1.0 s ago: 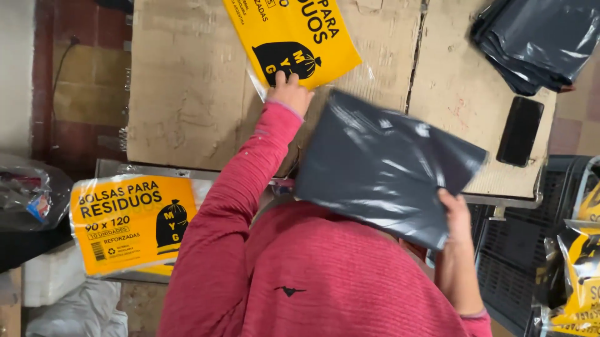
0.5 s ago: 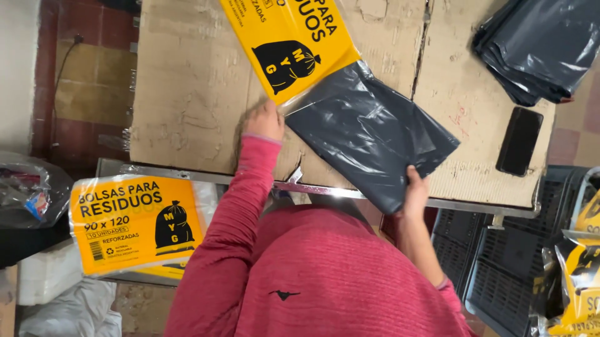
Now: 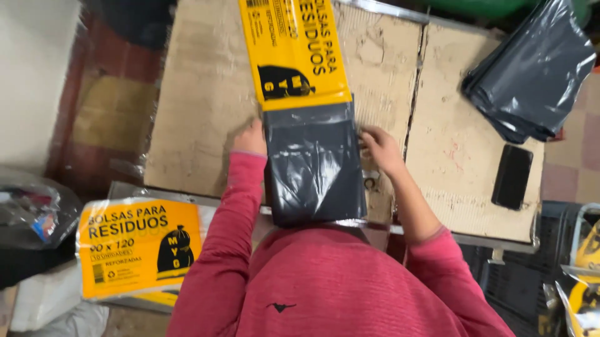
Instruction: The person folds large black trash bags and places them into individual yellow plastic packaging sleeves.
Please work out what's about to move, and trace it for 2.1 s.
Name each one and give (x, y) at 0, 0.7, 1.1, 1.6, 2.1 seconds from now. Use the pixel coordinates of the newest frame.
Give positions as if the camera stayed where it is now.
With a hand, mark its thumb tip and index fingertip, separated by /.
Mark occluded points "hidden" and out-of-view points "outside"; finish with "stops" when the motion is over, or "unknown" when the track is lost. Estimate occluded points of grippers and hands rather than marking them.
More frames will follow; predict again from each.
yellow printed packaging sleeve: (294, 45) (309, 65) (344, 139) (457, 243) outside
folded black trash bags: (313, 161) (318, 162) (341, 195) (441, 262) hidden
left hand: (259, 126)/(257, 125) (266, 150)/(263, 152) (296, 220)/(290, 220) (395, 213)/(390, 216) (352, 61)/(351, 66)
right hand: (364, 137)/(361, 135) (363, 129)/(366, 131) (400, 205)/(400, 204) (470, 265)/(486, 258) outside

